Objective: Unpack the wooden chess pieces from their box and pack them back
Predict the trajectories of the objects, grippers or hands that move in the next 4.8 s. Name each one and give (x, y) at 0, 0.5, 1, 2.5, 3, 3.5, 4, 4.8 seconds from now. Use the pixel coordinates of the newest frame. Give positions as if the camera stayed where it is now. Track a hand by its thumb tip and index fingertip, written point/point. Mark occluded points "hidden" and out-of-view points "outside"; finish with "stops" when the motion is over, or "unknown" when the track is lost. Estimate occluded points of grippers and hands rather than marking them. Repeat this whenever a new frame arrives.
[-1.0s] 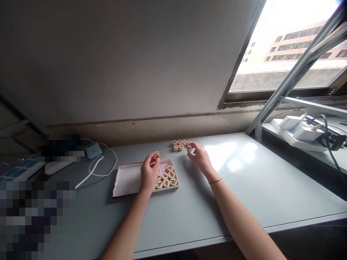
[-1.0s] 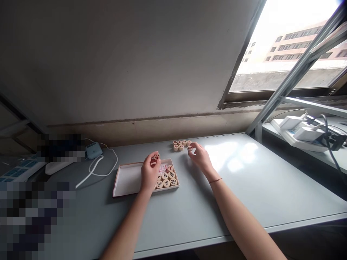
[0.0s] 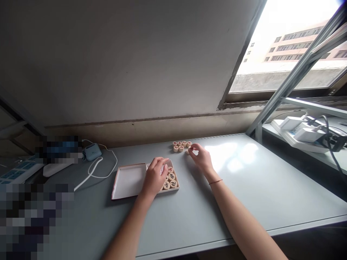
round wooden chess piece: hidden hidden hidden (184, 151) (192, 153) (191, 151) hidden hidden
round wooden chess piece: hidden hidden hidden (163, 158) (166, 161) (166, 162) (193, 150) (191, 148)
left hand: (165, 165)/(170, 160) (161, 164)/(166, 162) (162, 165)/(167, 164) (164, 160)/(164, 158) (168, 164)/(167, 157) (167, 165)/(168, 159) (165, 165)/(164, 154) (151, 160)/(155, 161)
right hand: (190, 150)/(189, 148) (188, 151)/(186, 148) (188, 151)/(186, 147) (183, 154)/(183, 149) (192, 152)/(192, 152) (165, 165)/(163, 163) (194, 152)/(193, 150) (180, 154)/(179, 153)

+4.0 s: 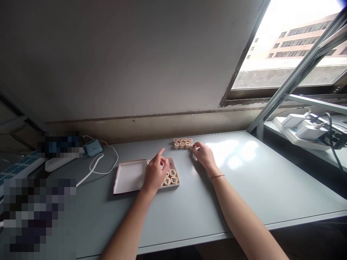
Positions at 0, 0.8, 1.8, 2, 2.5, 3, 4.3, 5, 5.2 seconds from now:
round wooden chess piece: hidden hidden (149, 166) (160, 161) (179, 154) (179, 153) hidden hidden hidden
round wooden chess piece: hidden hidden hidden (157, 162) (147, 158) (160, 163) (179, 151) stops
left hand: (165, 161)/(165, 150) (152, 156)/(156, 158) (154, 169)/(155, 166) (159, 162)/(158, 159) (152, 159)/(151, 153) (159, 165)/(162, 157) (156, 164)/(160, 155) (156, 169)/(158, 176) (157, 172)/(156, 180)
right hand: (194, 149)/(193, 147) (181, 150)/(180, 150) (167, 160)/(167, 158) (163, 166)/(160, 160) (176, 153)/(178, 154) (163, 163)/(164, 159) (180, 153)/(179, 150) (178, 152)/(177, 150) (171, 158)/(170, 161)

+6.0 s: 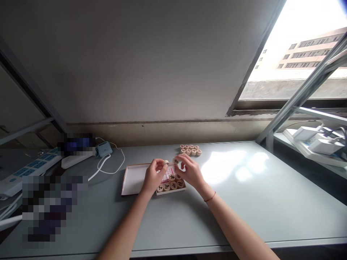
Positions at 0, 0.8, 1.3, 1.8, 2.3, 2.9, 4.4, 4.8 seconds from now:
round wooden chess piece: (176, 161) (191, 158) hidden hidden hidden hidden hidden hidden
round wooden chess piece: (166, 162) (167, 167) (191, 156) stops
round wooden chess piece: hidden hidden hidden hidden hidden hidden (162, 161) (170, 165)
left hand: (166, 165)/(164, 163) (169, 170)/(171, 165) (168, 170)/(171, 162) (167, 170)/(171, 166) (167, 171)/(172, 167) (169, 172)/(171, 173) (163, 164)/(164, 158) (169, 168)/(172, 162)
right hand: (178, 164)/(175, 158) (169, 168)/(169, 166) (191, 158)/(190, 157) (191, 159)/(190, 157) (191, 158)/(190, 157) (188, 158)/(188, 157) (197, 160)/(195, 160) (169, 167)/(169, 165)

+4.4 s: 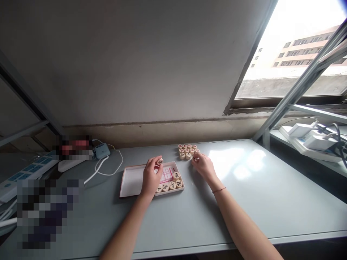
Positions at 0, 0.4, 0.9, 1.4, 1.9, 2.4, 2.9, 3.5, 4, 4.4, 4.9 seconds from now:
round wooden chess piece: (160, 161) (167, 165) (195, 156) stops
round wooden chess piece: (176, 176) (176, 176) (176, 176) (176, 176) (176, 176) (179, 174) (175, 164) (201, 158) hidden hidden hidden
round wooden chess piece: hidden hidden hidden hidden hidden hidden (172, 165) (172, 164) (187, 157) (200, 157) (200, 156)
left hand: (161, 164)/(162, 158) (167, 168)/(170, 162) (166, 170)/(167, 159) (165, 170)/(166, 160) (168, 171)/(172, 172) (179, 174)/(178, 178) (175, 164)/(174, 164) (172, 167)/(172, 160) (173, 170)/(176, 162) (172, 170)/(176, 166) (172, 170)/(177, 168)
right hand: (195, 160)/(193, 159) (166, 167)/(167, 165) (195, 158)/(194, 156) (196, 159)/(194, 156) (193, 157)/(192, 153) (182, 170)/(181, 176) (178, 167)/(174, 162) (198, 157)/(197, 157) (187, 159)/(187, 154) (200, 159)/(200, 158) (199, 158)/(199, 157)

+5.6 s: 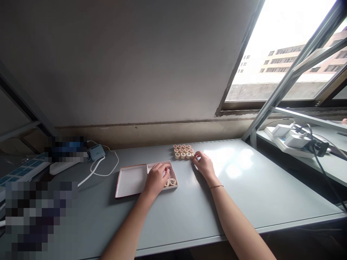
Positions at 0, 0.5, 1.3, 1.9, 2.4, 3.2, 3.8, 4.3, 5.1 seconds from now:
round wooden chess piece: hidden hidden hidden hidden hidden (153, 186) (183, 163) (179, 164) (178, 163)
round wooden chess piece: hidden hidden hidden hidden hidden (153, 203) (158, 196) (158, 195) (183, 157)
left hand: (167, 169)/(171, 168) (163, 167)/(167, 166) (155, 183)/(154, 185) (153, 180)/(156, 181) (155, 178)/(155, 183) (149, 187)/(150, 191) (158, 199)/(155, 200) (158, 198)/(159, 199) (157, 166)/(158, 165)
right hand: (195, 158)/(194, 156) (194, 155)/(194, 153) (171, 168)/(171, 173) (171, 168)/(169, 170) (171, 169)/(168, 172) (153, 187)/(154, 186) (184, 161)/(183, 162) (180, 166)/(178, 164) (180, 160)/(179, 156)

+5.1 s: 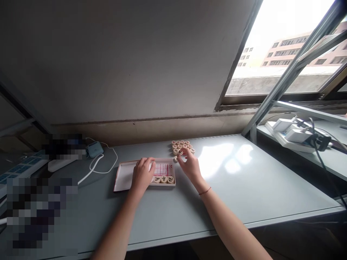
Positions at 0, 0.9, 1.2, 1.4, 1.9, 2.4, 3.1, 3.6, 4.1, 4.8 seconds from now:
round wooden chess piece: (158, 179) (158, 179) (158, 179) (158, 178) (159, 176) (161, 166) (184, 157) hidden hidden hidden
round wooden chess piece: hidden hidden hidden hidden hidden (157, 166) (156, 164) (165, 163) (184, 157) (184, 156)
left hand: (154, 163)/(155, 161) (147, 167)/(151, 167) (148, 166)/(151, 166) (160, 172)/(159, 171) (166, 179)/(162, 177) (163, 166)/(161, 165) (160, 165)/(160, 159) (164, 172)/(165, 159) (166, 172)/(167, 169) (169, 178)/(169, 172)
right hand: (177, 157)/(176, 152) (178, 160)/(177, 158) (178, 159)/(177, 156) (176, 158)/(175, 154) (173, 161)/(171, 158) (163, 171)/(160, 168) (185, 158)/(185, 160) (169, 165)/(167, 161) (186, 159)/(186, 158) (186, 160)/(185, 158)

